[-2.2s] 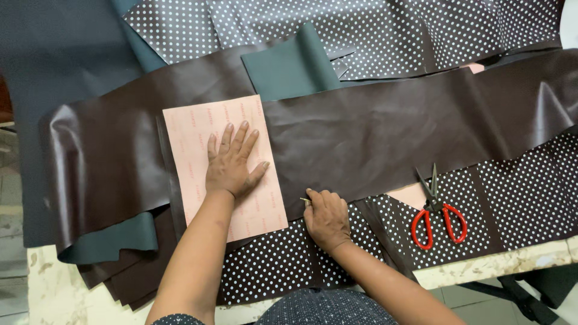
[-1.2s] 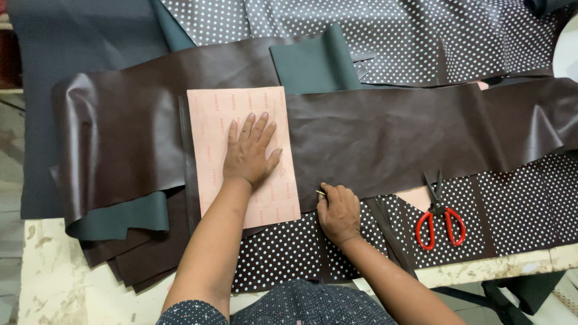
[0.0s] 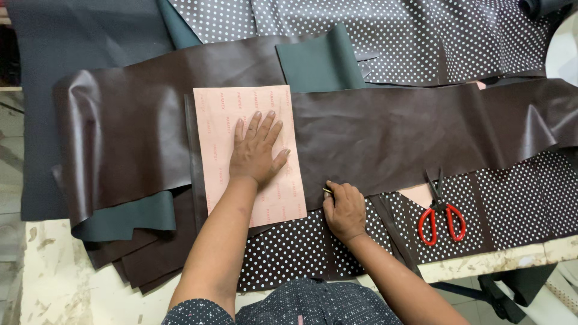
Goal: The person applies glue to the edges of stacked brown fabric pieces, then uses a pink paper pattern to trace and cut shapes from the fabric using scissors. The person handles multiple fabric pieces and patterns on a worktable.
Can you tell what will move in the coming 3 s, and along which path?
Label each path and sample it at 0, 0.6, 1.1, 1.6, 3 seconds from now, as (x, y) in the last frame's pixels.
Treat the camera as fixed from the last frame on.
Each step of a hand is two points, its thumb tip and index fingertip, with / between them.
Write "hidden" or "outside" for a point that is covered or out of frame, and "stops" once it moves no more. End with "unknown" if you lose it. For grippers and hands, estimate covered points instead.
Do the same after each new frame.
pink rectangular paper pattern: (250, 155) (279, 161) (296, 185) (389, 179) (415, 173)
brown leather strip with green backing and notched edge: (163, 108) (163, 108) (163, 108) (163, 108) (186, 123)
long brown leather strip with green backing: (397, 135) (397, 135) (397, 135) (449, 145) (539, 169)
thin gold marking pen: (327, 190) (307, 203) (302, 206) hidden hidden
left hand: (288, 152)/(280, 121) (276, 145)/(269, 122) (250, 190)/(222, 166) (222, 210)/(188, 197) (192, 153)/(195, 156)
right hand: (327, 195)/(328, 183) (307, 207)/(314, 196) (296, 212)/(297, 205) (382, 213)/(378, 216) (372, 198)/(369, 208)

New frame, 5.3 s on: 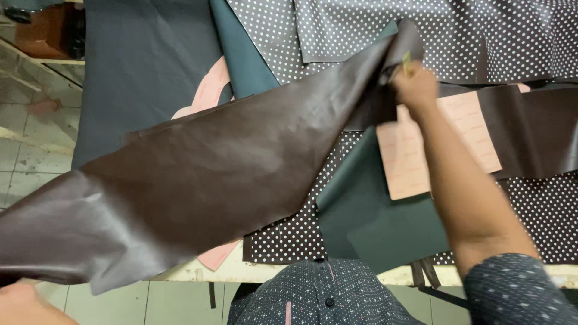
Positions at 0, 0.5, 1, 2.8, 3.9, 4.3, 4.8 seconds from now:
pink rectangular paper pattern: (438, 144) (438, 144) hidden outside (274, 215) (310, 263) (257, 239)
brown leather strip with green backing and notched edge: (212, 181) (295, 144) (324, 165) (311, 174) (237, 173) (263, 174) (263, 152)
thin gold marking pen: (406, 61) hidden hidden hidden hidden (399, 199) (336, 206)
left hand: outside outside/(27, 207) (67, 228)/(87, 231) (300, 236)/(298, 208) (204, 235)/(190, 224) (101, 228)/(84, 239) (89, 219)/(60, 232)

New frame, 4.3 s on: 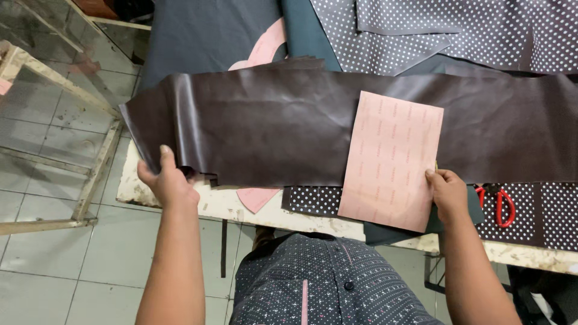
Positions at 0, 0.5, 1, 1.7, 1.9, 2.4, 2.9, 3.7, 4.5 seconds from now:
pink rectangular paper pattern: (392, 161) (351, 139) (302, 130) (409, 144) (416, 163) (426, 147) (420, 133) (435, 95) (438, 94)
brown leather strip with green backing and notched edge: (312, 126) (308, 113) (299, 127) (320, 125) (324, 133) (319, 109) (312, 75) (331, 72) (334, 59)
thin gold marking pen: (436, 167) (375, 167) (314, 166) (430, 185) (435, 188) (447, 194) (449, 169) (458, 130) (513, 126)
left hand: (166, 152)/(144, 164) (148, 149)/(121, 159) (108, 146)/(105, 149) (247, 145)/(237, 128) (218, 140)/(191, 123) unknown
right hand: (427, 169)/(426, 171) (383, 171)/(384, 167) (312, 170)/(308, 176) (418, 187)/(418, 188) (427, 201)/(428, 201) (433, 194)/(434, 194) (439, 168)/(437, 168) (446, 131)/(440, 135) (493, 126)/(512, 125)

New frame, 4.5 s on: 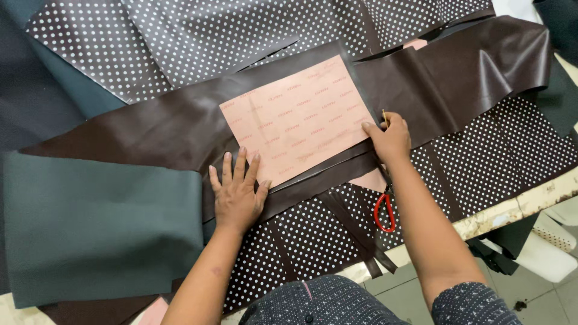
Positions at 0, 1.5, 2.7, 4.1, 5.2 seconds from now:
pink rectangular paper pattern: (298, 120) (438, 115) (439, 116) (411, 128) (411, 128)
brown leather strip with green backing and notched edge: (158, 149) (176, 153) (199, 153) (247, 191) (281, 185)
thin gold marking pen: (385, 117) (471, 181) (467, 179) hidden hidden
left hand: (269, 182)/(254, 155) (58, 239)/outside (140, 217)/(118, 202) outside (79, 292)/(59, 274)
right hand: (366, 126)/(385, 115) (455, 173)/(457, 179) (451, 173)/(451, 180) (462, 82)/(471, 75) unknown

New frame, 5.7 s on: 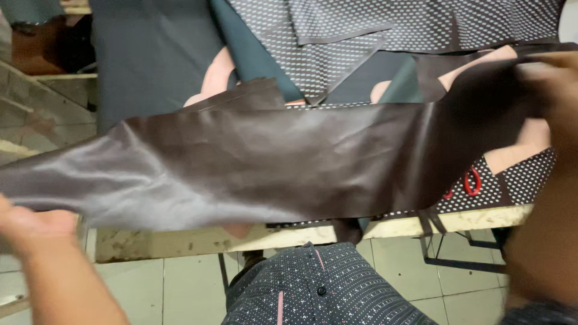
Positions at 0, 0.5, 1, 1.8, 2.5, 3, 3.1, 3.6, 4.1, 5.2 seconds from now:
brown leather strip with green backing and notched edge: (280, 162) (229, 170) (236, 170) (268, 148) (302, 148) (263, 151) (263, 151) (278, 150) (242, 153) (226, 152)
long brown leather strip with green backing: (429, 74) (429, 74) (429, 74) (429, 74) (429, 74) (429, 74) (429, 74) (429, 74) (429, 74) (427, 104)
thin gold marking pen: hidden (317, 157) (327, 153) (344, 147) (476, 138) (330, 162) (354, 155) (354, 164) (430, 170) (359, 169)
left hand: outside/(19, 164) (9, 203)/(28, 189) outside (112, 161)/(118, 147) (165, 176)/(161, 166) (182, 190)/(182, 180) (184, 191)/(185, 181) (223, 174)/(226, 164) (159, 176)/(131, 180) (256, 178)/(248, 165)
right hand: (529, 70)/(526, 58) (313, 159)/(326, 142) (440, 129)/(445, 135) (340, 152)/(345, 145) (457, 143)/(464, 148) (324, 170)/(332, 158) (342, 169)/(357, 153) (342, 170)/(358, 161) (418, 168)/(428, 169) (349, 177)/(369, 159)

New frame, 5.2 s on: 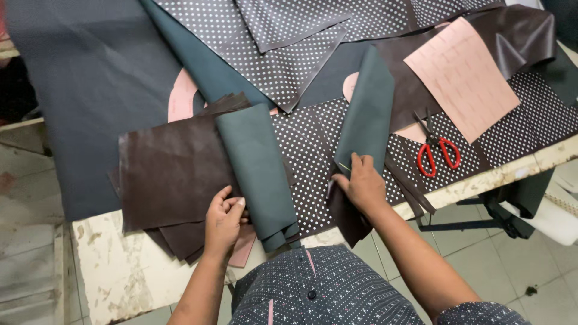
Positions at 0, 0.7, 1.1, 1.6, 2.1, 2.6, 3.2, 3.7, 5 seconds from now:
brown leather strip with green backing and notched edge: (206, 176) (238, 170) (246, 170) (248, 163) (266, 162) (267, 170) (267, 170) (267, 170) (241, 169)
long brown leather strip with green backing: (397, 90) (459, 76) (445, 76) stops
pink U-shaped paper pattern: (182, 96) (182, 96) (182, 96) (182, 96) (182, 96) (180, 97) (123, 79) (9, 70) (306, 152)
thin gold marking pen: (344, 167) hidden hidden (294, 170) (414, 126) (400, 110) (402, 112) hidden (385, 156)
left hand: (244, 199)/(233, 186) (329, 198)/(325, 164) (219, 185)/(189, 171) (162, 198)/(136, 203) (121, 217)/(104, 219) (185, 126)/(168, 114) (108, 102)/(110, 108) (31, 102)/(40, 103) (281, 166)/(270, 163)
right hand: (336, 177)/(352, 155) (451, 112)/(454, 103) (369, 141)/(384, 113) (286, 189)/(305, 152) (400, 138)/(402, 128) (389, 117)/(394, 99) (389, 119)/(397, 107) (388, 111)/(400, 98) (371, 162)/(379, 155)

